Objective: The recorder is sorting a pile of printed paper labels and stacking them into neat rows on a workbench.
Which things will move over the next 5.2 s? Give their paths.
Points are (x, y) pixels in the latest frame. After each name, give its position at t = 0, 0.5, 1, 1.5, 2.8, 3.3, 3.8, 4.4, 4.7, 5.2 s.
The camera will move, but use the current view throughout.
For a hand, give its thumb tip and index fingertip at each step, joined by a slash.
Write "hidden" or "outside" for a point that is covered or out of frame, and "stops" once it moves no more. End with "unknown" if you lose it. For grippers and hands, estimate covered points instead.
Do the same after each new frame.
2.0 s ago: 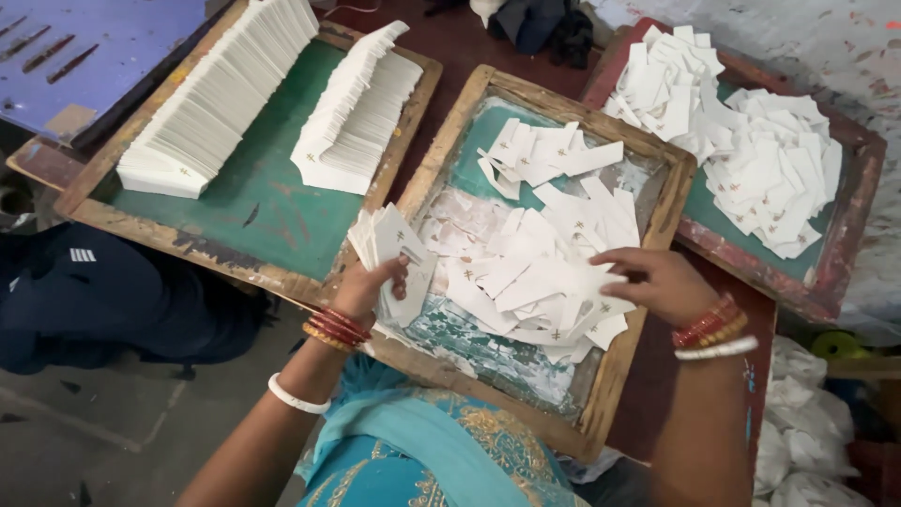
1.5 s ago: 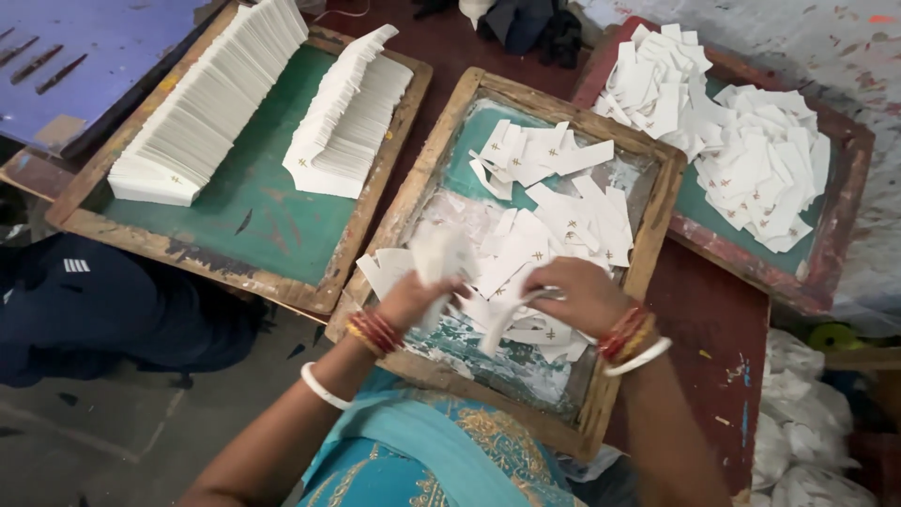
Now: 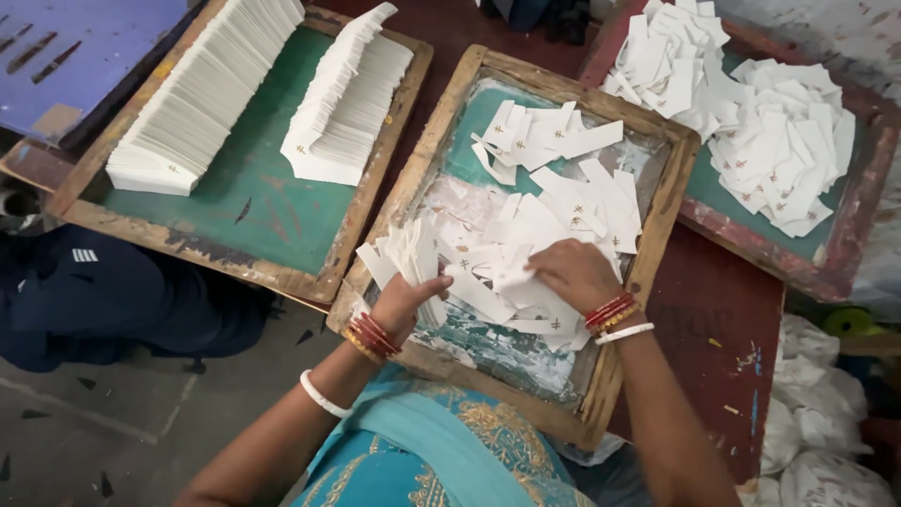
stack of white paper labels: (415, 268) (428, 291) (471, 312) (411, 280) (359, 257) (373, 255) (382, 269) (441, 293) (390, 246) (441, 296)
left hand: (447, 282)/(445, 272) (446, 298)/(452, 290) (477, 343)/(477, 329) (439, 289)/(439, 279) (376, 263)/(376, 252) (387, 271)/(393, 261) (402, 282)/(407, 269) (448, 323)/(458, 308) (410, 272)/(410, 260) (445, 337)/(456, 330)
right hand: (538, 278)/(527, 268) (547, 314)/(567, 286) (510, 316)/(501, 306) (535, 305)/(537, 289) (497, 305)/(503, 294) (456, 293)/(463, 271) (510, 279)/(525, 264) (457, 300)/(454, 292) (503, 256)/(511, 244) (459, 304)/(462, 298)

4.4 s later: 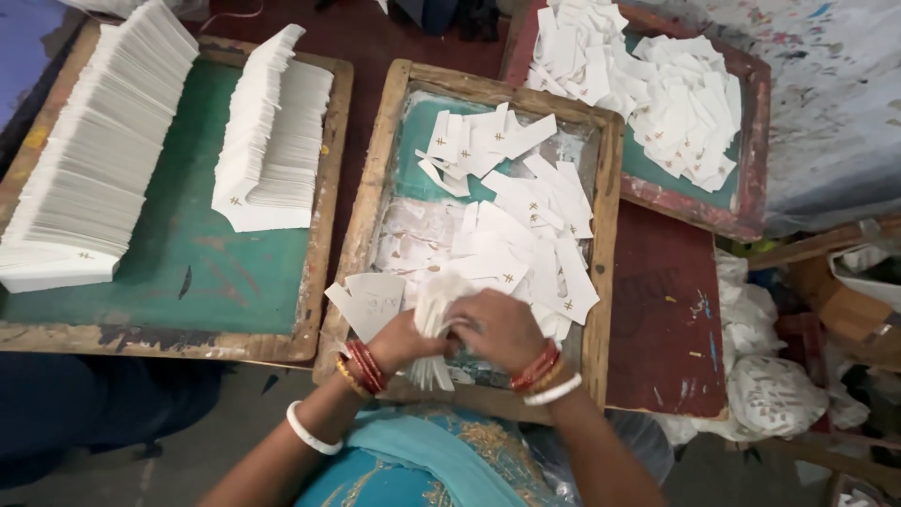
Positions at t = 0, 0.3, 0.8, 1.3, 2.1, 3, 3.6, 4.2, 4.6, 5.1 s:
stack of white paper labels: (436, 321) (370, 282) (437, 324) (367, 283) (364, 273) (352, 277) (364, 278) (365, 274) (435, 303) (384, 274)
white printed paper label: hidden hidden (573, 283) (572, 306) hidden hidden hidden hidden hidden hidden
white printed paper label: hidden hidden hidden hidden hidden hidden (458, 314) (472, 330) (462, 314) hidden
left hand: (450, 349)/(454, 330) (398, 305)/(394, 292) (450, 363)/(455, 351) (386, 305)/(385, 290) (386, 292)/(383, 282) (373, 291)/(372, 284) (388, 295)/(386, 287) (390, 293)/(386, 287) (451, 339)/(457, 313) (397, 291)/(409, 272)
right hand: (455, 325)/(451, 318) (487, 269)/(493, 257) (460, 329)/(462, 324) (587, 300)/(595, 291) (548, 299)/(561, 279) (585, 304)/(590, 293) (463, 338)/(480, 318) (493, 338)/(496, 321) (462, 319)/(458, 307) (542, 264)/(555, 251)

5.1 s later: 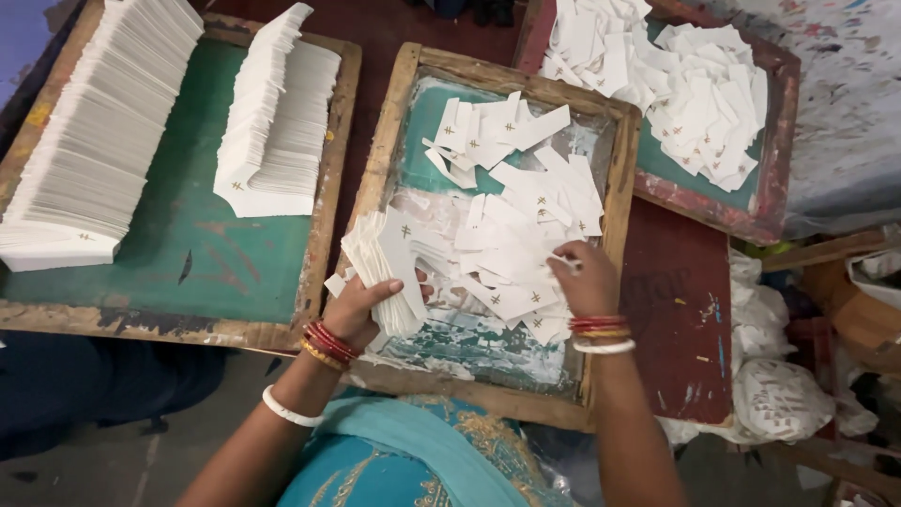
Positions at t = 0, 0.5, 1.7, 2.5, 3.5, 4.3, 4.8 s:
stack of white paper labels: (386, 268) (372, 264) (385, 282) (395, 274) (355, 262) (384, 278) (422, 290)
white printed paper label: hidden hidden hidden (561, 273) (481, 283) hidden hidden
left hand: (398, 286)/(412, 266) (395, 278)/(395, 252) (405, 305)/(412, 279) (413, 302)/(422, 280) (376, 283)/(380, 253) (401, 303)/(405, 277) (438, 317)/(445, 286)
right hand: (549, 264)/(563, 251) (538, 298)/(546, 287) (512, 249)/(514, 223) (573, 255)/(575, 243) (504, 281)/(499, 269) (480, 311)/(497, 301) (454, 304)/(446, 297)

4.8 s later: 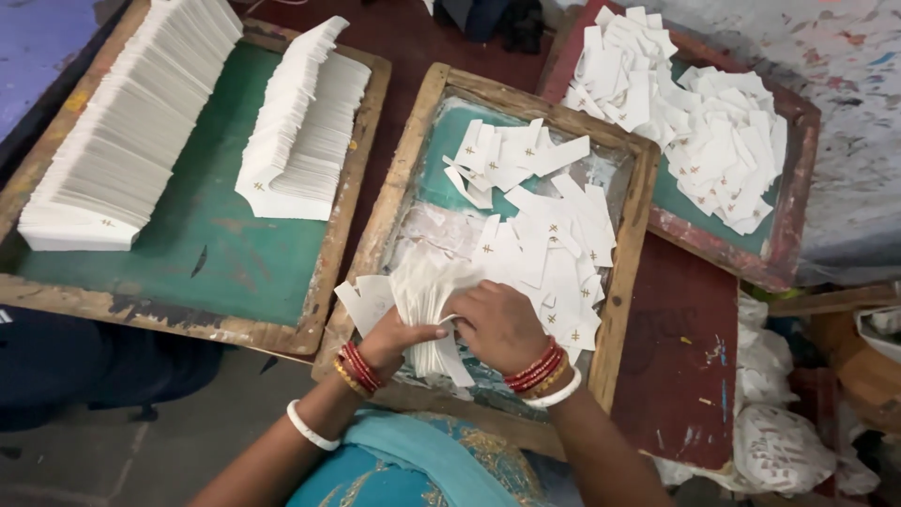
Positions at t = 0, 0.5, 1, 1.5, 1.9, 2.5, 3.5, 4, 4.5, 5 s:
stack of white paper labels: (428, 307) (415, 289) (407, 294) (388, 289) (379, 287) (440, 334) (547, 330) (705, 389) (665, 367) (715, 370)
white printed paper label: hidden hidden hidden (562, 295) (521, 336) hidden hidden hidden hidden hidden
left hand: (441, 335)/(450, 304) (437, 316)/(434, 280) (424, 314)/(422, 284) (410, 309)/(401, 273) (398, 306)/(397, 276) (435, 365)/(454, 319) (540, 388)/(546, 330) (657, 420)/(692, 352) (657, 367)/(682, 319) (701, 384)/(725, 330)
right hand: (458, 323)/(451, 316) (540, 256)/(546, 246) (514, 290)/(533, 274) (555, 309)/(581, 293) (541, 328)/(539, 314) (453, 363)/(431, 296) (531, 353)/(521, 336) (688, 400)/(706, 380) (665, 386)/(688, 352) (700, 387)/(761, 346)

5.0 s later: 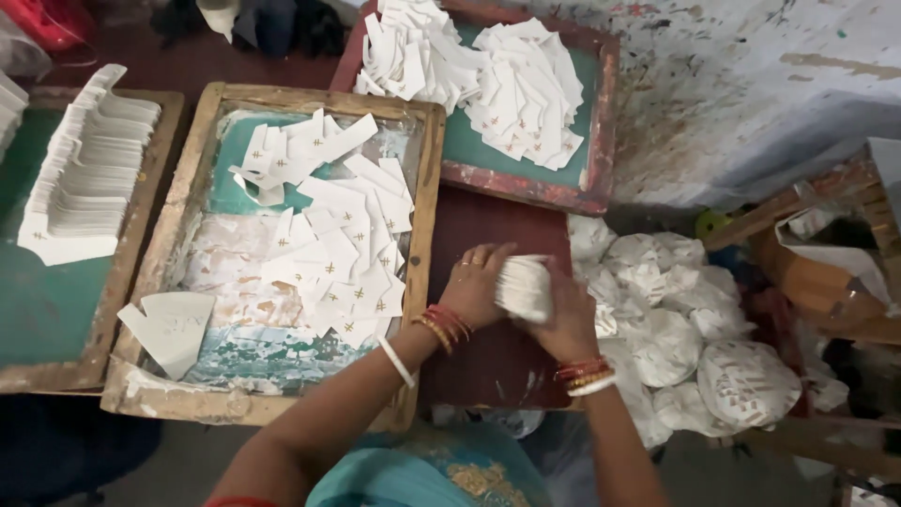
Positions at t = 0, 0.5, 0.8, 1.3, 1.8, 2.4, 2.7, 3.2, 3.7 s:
stack of white paper labels: (524, 287) (513, 303) (528, 297) (520, 297) (521, 306) (441, 318) (190, 303) (68, 260) (66, 251)
left hand: (513, 304)/(512, 243) (506, 314)/(498, 251) (503, 327)/(519, 254) (502, 306)/(499, 263) (515, 311)/(507, 268) (411, 324)/(405, 291) (170, 347)/(150, 283) (47, 291)/(43, 240) (79, 276)/(34, 215)
right hand: (524, 309)/(559, 251) (510, 317)/(520, 273) (510, 300)/(517, 261) (533, 321)/(535, 266) (538, 326)/(545, 280) (468, 339)/(459, 285) (230, 333)/(217, 280) (108, 288)/(90, 249) (72, 292)/(77, 237)

